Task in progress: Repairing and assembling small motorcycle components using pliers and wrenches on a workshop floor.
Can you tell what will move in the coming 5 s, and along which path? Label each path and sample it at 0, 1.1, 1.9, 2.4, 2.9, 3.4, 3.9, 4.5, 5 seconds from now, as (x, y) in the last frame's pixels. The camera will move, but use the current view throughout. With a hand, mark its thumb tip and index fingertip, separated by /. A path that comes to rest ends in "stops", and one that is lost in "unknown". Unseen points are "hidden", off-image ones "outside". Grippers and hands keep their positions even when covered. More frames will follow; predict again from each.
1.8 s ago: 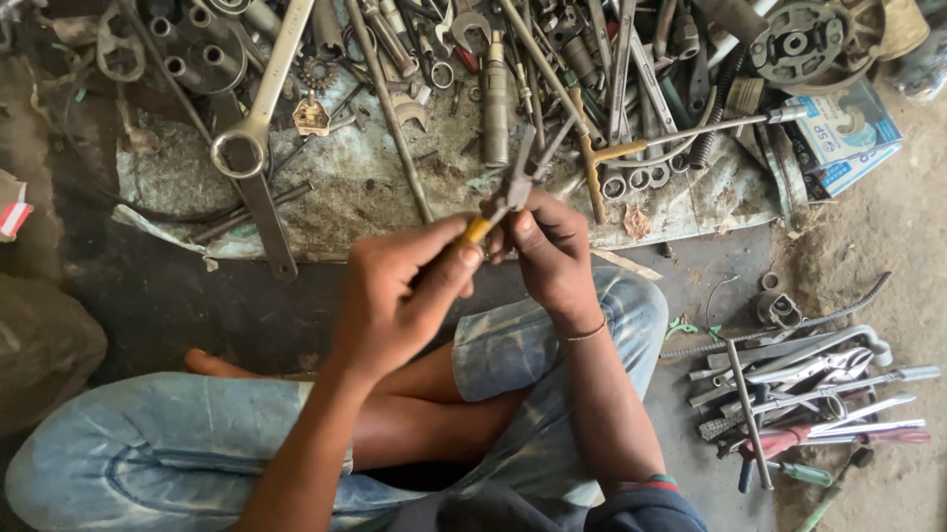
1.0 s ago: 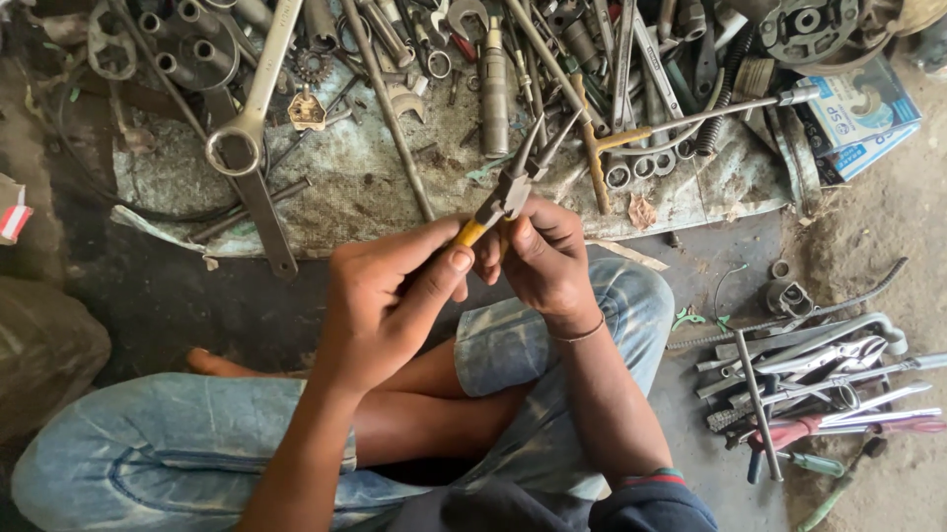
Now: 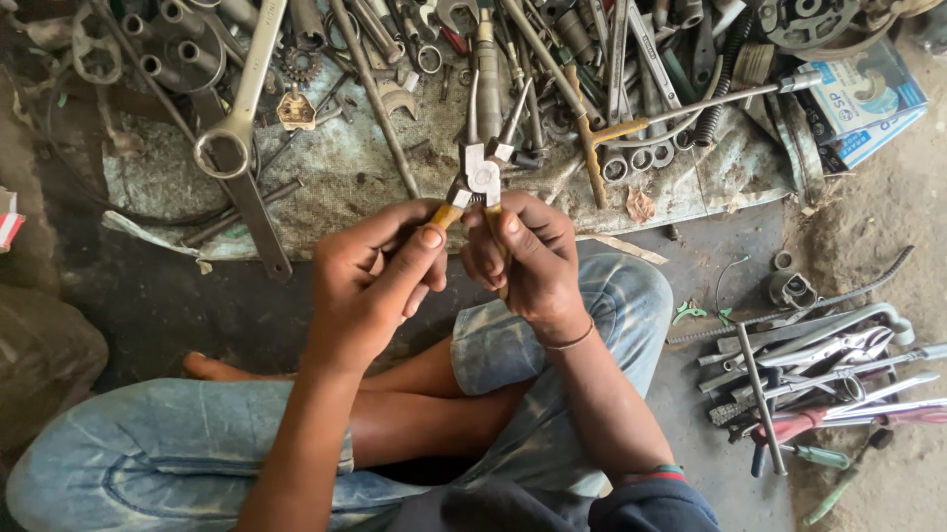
yellow-handled circlip pliers: (481, 189) (511, 220) (492, 205) (472, 200) (483, 195) (492, 202) (478, 253) (445, 274) (439, 270)
left hand: (433, 233)/(453, 215) (289, 240)/(341, 170) (194, 200)/(258, 159) (220, 182)/(244, 151) (236, 183)/(243, 151) (270, 187)/(269, 153) (384, 219)/(379, 178) (436, 240)/(436, 231) (424, 231)/(423, 224)
right hand: (518, 214)/(476, 223) (449, 288)/(439, 257) (435, 268)/(447, 270) (411, 271)/(415, 243) (440, 271)/(448, 251) (439, 281)/(457, 264) (416, 326)/(436, 306) (414, 333)/(411, 279) (413, 325)/(410, 285)

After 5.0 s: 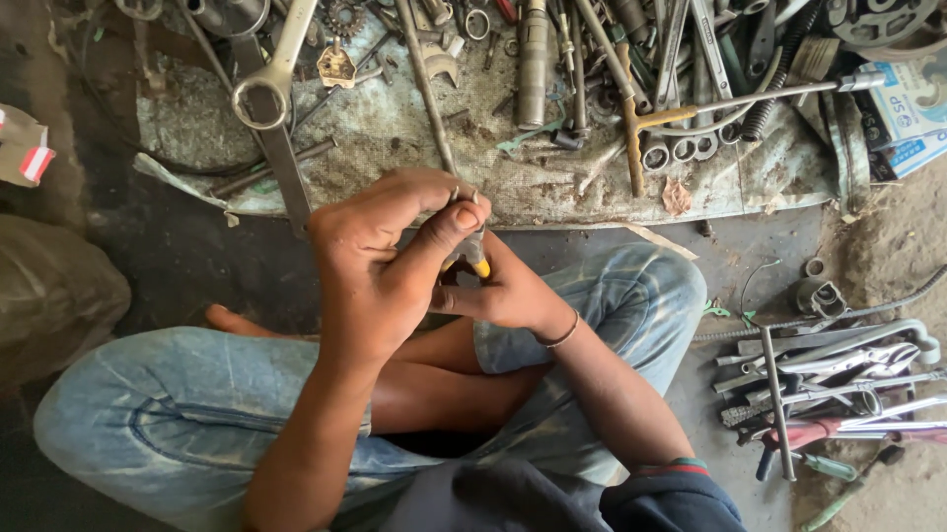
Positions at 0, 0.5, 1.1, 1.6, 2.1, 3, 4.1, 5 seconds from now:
yellow-handled circlip pliers: (472, 248) (464, 243) (434, 230) (424, 214) (418, 220) (419, 229) (419, 247) (415, 244)
left hand: (473, 205)/(470, 198) (462, 195)/(462, 194) (420, 157)/(422, 165) (396, 144)/(398, 142) (385, 144)/(390, 134) (360, 135)/(421, 128) (412, 172)/(419, 170) (413, 156)/(418, 159)
right hand: (434, 303)/(434, 262) (429, 299)/(424, 269) (483, 295)/(399, 255) (508, 296)/(389, 244) (519, 323)/(372, 286) (409, 347)/(414, 338) (405, 344)/(394, 324) (451, 312)/(377, 282)

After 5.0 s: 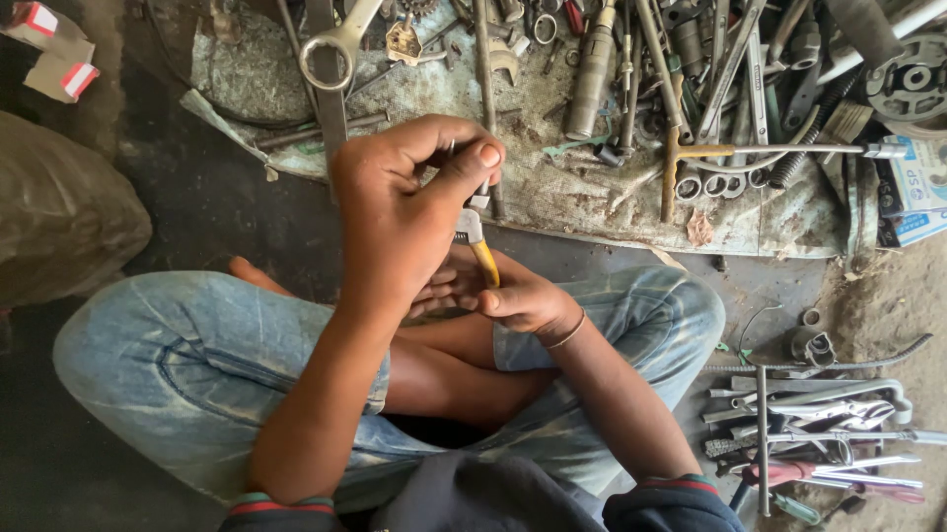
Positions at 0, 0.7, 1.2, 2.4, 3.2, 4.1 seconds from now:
yellow-handled circlip pliers: (468, 232) (462, 228) (565, 158) (588, 144) (584, 144) (579, 164)
left hand: (493, 145)/(495, 149) (489, 141)/(484, 153) (541, 215)/(517, 143) (540, 166)/(527, 144) (532, 160)/(518, 140) (505, 154)/(512, 125)
right hand: (490, 304)/(408, 264) (487, 287)/(434, 251) (574, 191)/(549, 189) (608, 179)/(565, 187) (605, 177)/(565, 203) (595, 206)/(578, 241)

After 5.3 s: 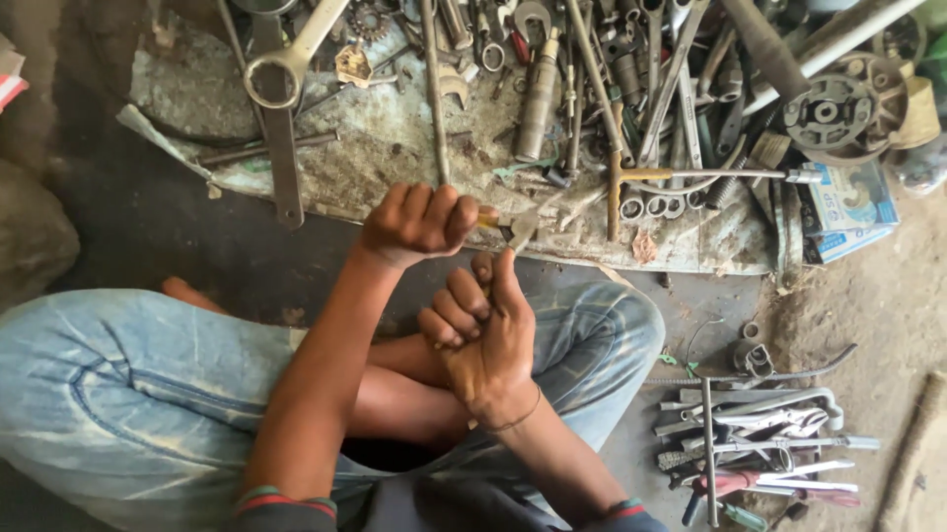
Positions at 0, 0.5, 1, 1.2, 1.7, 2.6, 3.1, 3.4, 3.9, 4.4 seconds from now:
yellow-handled circlip pliers: (513, 232) (522, 197) (568, 201) (550, 206) (548, 198) (540, 220) (638, 326) (638, 401) (589, 353) (624, 360)
left hand: (489, 201)/(450, 200) (484, 201)/(477, 185) (344, 120)/(323, 96) (301, 112)/(280, 80) (367, 111)/(332, 85) (370, 113)/(332, 82) (360, 112)/(318, 77) (531, 253)/(538, 253) (640, 306)/(620, 336) (655, 348)/(659, 326)
right hand: (511, 247)/(486, 273) (500, 214)/(479, 199) (522, 216)/(512, 215) (489, 223)/(500, 235) (502, 230)/(499, 218) (473, 283)/(470, 216) (590, 399)/(574, 274) (609, 438)/(572, 369) (553, 433)/(547, 436) (574, 389)/(553, 352)

